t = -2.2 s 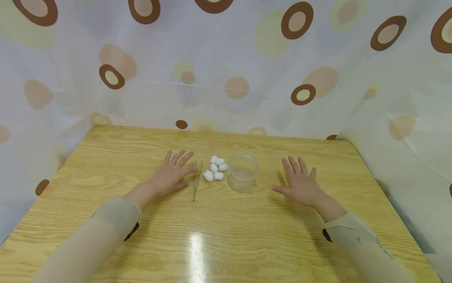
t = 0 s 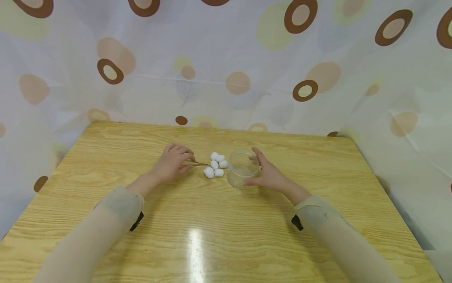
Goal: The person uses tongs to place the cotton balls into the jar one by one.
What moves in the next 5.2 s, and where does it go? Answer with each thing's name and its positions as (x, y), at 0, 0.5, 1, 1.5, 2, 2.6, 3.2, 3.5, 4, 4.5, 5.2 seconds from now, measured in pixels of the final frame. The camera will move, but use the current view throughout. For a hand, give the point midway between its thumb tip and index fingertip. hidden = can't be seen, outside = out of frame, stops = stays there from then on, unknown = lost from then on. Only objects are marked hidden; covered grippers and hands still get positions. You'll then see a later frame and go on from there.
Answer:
metal tweezers: (196, 164) (195, 157) (192, 150) (186, 144) (185, 144) (187, 151) (193, 155) (193, 156) (191, 157) (186, 152) (184, 139)
white cotton ball: (209, 172) (209, 172) (209, 172) (209, 172) (209, 172) (209, 172) (209, 172) (210, 173) (210, 173) (207, 167) (209, 153)
left hand: (201, 164) (202, 159) (200, 151) (195, 144) (194, 143) (195, 150) (202, 154) (202, 155) (200, 156) (196, 152) (194, 139)

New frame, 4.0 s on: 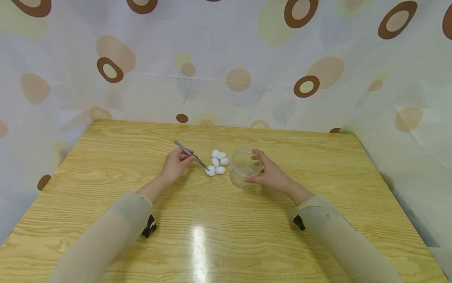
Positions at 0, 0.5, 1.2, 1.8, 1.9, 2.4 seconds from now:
metal tweezers: (191, 155) (187, 150) (184, 137) (186, 132) (187, 131) (201, 128)
white cotton ball: (210, 171) (208, 165) (209, 151) (212, 146) (214, 145) (227, 144)
left hand: (201, 154) (196, 150) (194, 137) (197, 133) (198, 132) (211, 128)

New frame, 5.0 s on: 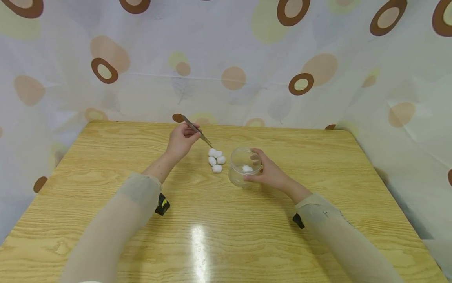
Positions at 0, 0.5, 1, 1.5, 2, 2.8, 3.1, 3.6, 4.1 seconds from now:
metal tweezers: (197, 130) (199, 134) (201, 137) (201, 138) (195, 136) (186, 126) (186, 125) (190, 117) (200, 116)
white cotton ball: (212, 153) (212, 153) (213, 152) (213, 152) (210, 150) (207, 140) (207, 139) (214, 134) (226, 133)
left hand: (207, 131) (208, 134) (209, 137) (209, 137) (205, 136) (196, 127) (196, 125) (201, 118) (209, 117)

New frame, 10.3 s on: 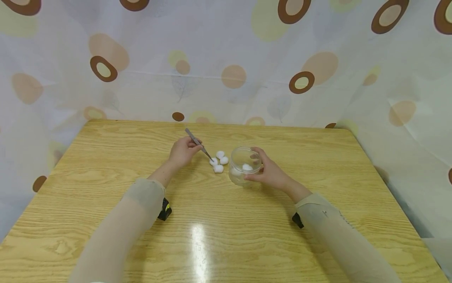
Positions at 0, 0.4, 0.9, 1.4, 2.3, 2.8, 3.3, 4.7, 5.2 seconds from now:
metal tweezers: (199, 145) (197, 144) (193, 139) (197, 128) (214, 124) (225, 130) (231, 136) (207, 128) (203, 144)
white cotton ball: (213, 161) (211, 162) (211, 157) (217, 146) (236, 145) (243, 150) (248, 156) (240, 163) (240, 163)
left hand: (208, 145) (206, 144) (203, 139) (206, 129) (223, 125) (234, 131) (239, 136) (216, 128) (212, 144)

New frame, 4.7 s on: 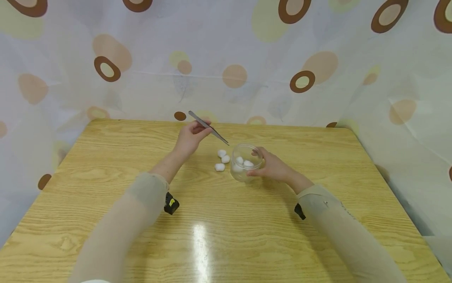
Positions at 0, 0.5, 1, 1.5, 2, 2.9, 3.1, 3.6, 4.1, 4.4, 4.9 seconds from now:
metal tweezers: (208, 127) (205, 142) (208, 148) (208, 150) (204, 146) (205, 126) (209, 124) (221, 126) (229, 129) (234, 131) (233, 133)
white cotton ball: (220, 167) (220, 167) (220, 167) (220, 168) (219, 163) (225, 144) (229, 143) (240, 145) (247, 147) (251, 150) (250, 175)
left hand: (218, 127) (214, 142) (217, 149) (216, 150) (213, 146) (214, 127) (217, 125) (229, 127) (237, 129) (242, 132) (241, 133)

